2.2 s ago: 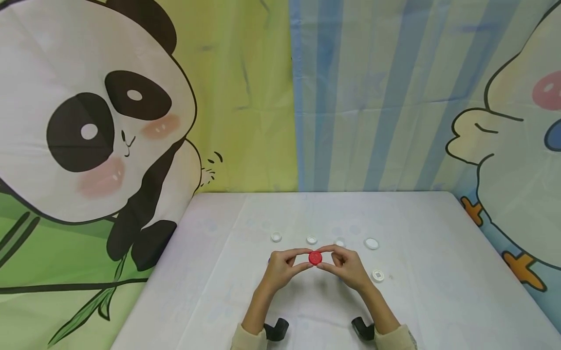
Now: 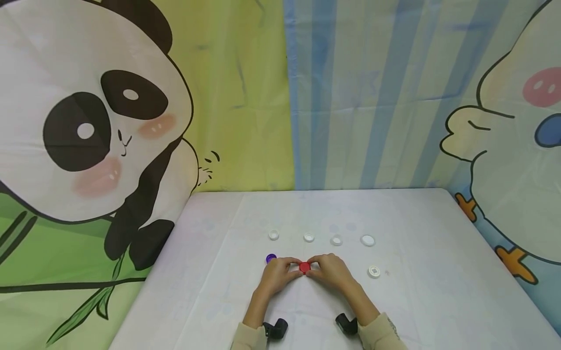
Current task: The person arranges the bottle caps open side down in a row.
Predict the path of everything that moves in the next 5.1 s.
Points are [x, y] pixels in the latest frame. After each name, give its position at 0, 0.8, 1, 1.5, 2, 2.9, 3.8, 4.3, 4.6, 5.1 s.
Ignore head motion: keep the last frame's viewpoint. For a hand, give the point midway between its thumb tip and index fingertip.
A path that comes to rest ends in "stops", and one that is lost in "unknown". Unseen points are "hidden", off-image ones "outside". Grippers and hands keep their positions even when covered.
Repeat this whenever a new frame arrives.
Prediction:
purple bottle cap: [271, 259] [271, 259] [271, 259] [271, 259] [271, 260] [274, 255] [304, 253] [314, 261] stops
left hand: [300, 270] [289, 259] [278, 254] [266, 259] [266, 260] [269, 256] [297, 256] [307, 265] stops
right hand: [305, 269] [299, 259] [293, 257] [276, 258] [273, 260] [275, 256] [305, 257] [316, 265] stops

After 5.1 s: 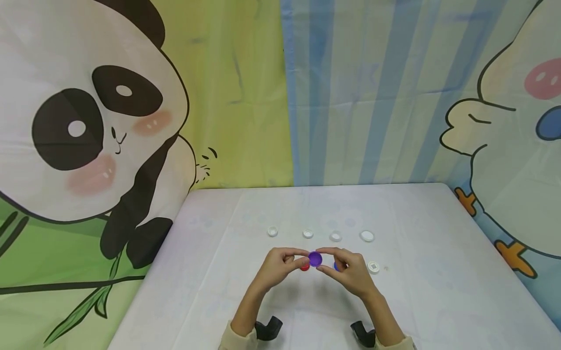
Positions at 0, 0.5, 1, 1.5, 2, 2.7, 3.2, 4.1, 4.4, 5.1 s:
purple bottle cap: [315, 259] [313, 259] [313, 260] [311, 255] [314, 260] [315, 261] [311, 262] [286, 260] [273, 258] [269, 260]
left hand: [308, 261] [308, 263] [307, 262] [306, 258] [308, 263] [309, 264] [303, 265] [279, 263] [267, 261] [264, 262]
right hand: [317, 264] [316, 264] [315, 263] [316, 261] [317, 262] [317, 264] [312, 265] [287, 264] [273, 261] [269, 263]

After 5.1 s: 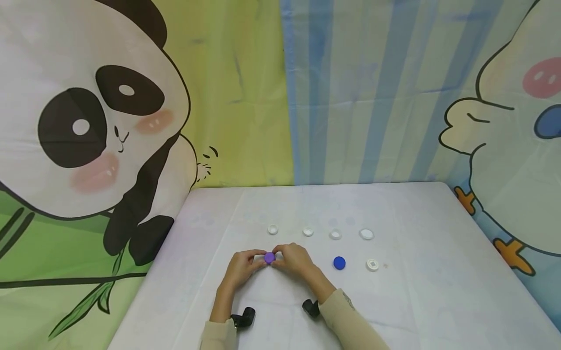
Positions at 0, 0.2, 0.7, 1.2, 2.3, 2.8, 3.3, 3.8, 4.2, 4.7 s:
white bottle cap with blue logo: [273, 229] [273, 229] [273, 229] [273, 229] [272, 229] [274, 228] [275, 217] [287, 225] [300, 250] [306, 259]
left hand: [264, 259] [264, 260] [264, 260] [256, 247] [269, 230] [270, 229] [271, 218] [281, 228] [296, 252] [303, 263]
right hand: [269, 260] [269, 260] [269, 260] [272, 247] [275, 231] [275, 229] [276, 219] [288, 228] [302, 253] [310, 264]

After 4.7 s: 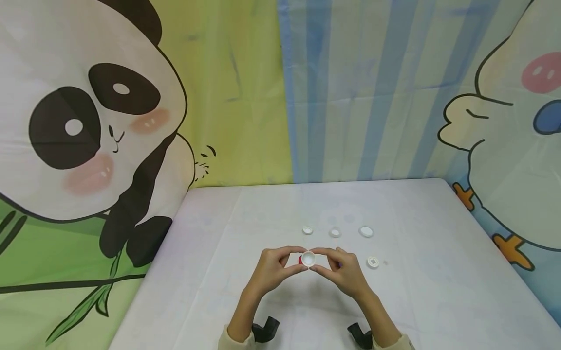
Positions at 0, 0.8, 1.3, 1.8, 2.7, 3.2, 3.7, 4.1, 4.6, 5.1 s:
white bottle cap with blue logo: [308, 259] [309, 262] [310, 260] [315, 260] [314, 260] [314, 260] [309, 258] [296, 241] [277, 216] [279, 224]
left hand: [304, 262] [302, 263] [303, 261] [307, 263] [306, 262] [306, 263] [303, 262] [290, 244] [272, 219] [274, 227]
right hand: [311, 264] [312, 266] [312, 263] [318, 265] [314, 265] [313, 264] [309, 262] [297, 243] [277, 219] [279, 226]

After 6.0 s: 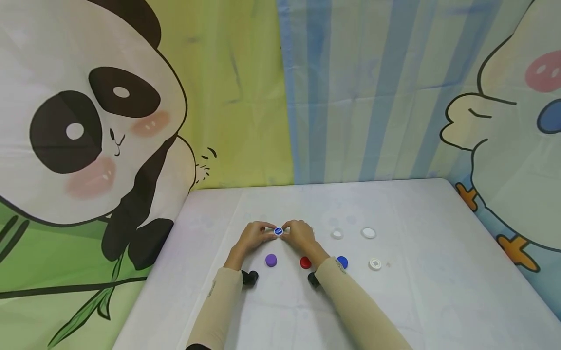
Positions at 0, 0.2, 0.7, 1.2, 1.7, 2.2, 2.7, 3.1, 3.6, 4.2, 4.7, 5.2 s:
white bottle cap with gray print: [308, 231] [308, 231] [308, 231] [309, 230] [311, 223] [320, 234] [319, 258] [319, 259] [321, 260] [320, 261] [318, 260] [316, 267]
left hand: [274, 233] [273, 231] [301, 224] [306, 232] [308, 226] [315, 235] [314, 260] [315, 262] [313, 261] [314, 265] [311, 266] [310, 269]
right hand: [279, 233] [285, 228] [311, 224] [310, 231] [311, 225] [322, 236] [321, 261] [323, 263] [323, 264] [323, 265] [322, 264] [319, 268]

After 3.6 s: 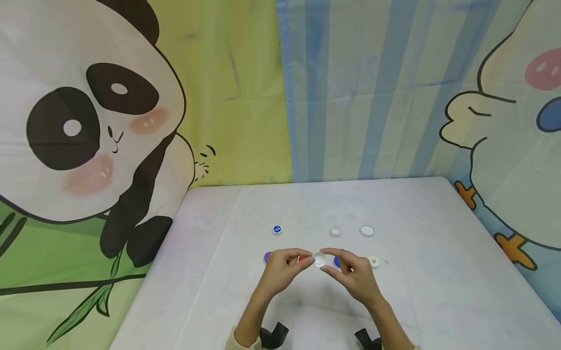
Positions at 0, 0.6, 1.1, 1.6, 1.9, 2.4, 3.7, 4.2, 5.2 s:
white bottle cap with gray print: [319, 259] [317, 260] [315, 258] [315, 265] [314, 266] [315, 266] [313, 246] [308, 217] [304, 230]
left hand: [312, 259] [313, 263] [309, 264] [308, 267] [309, 269] [309, 270] [307, 249] [303, 220] [300, 232]
right hand: [322, 263] [321, 264] [320, 262] [317, 266] [317, 267] [317, 267] [316, 249] [308, 221] [304, 232]

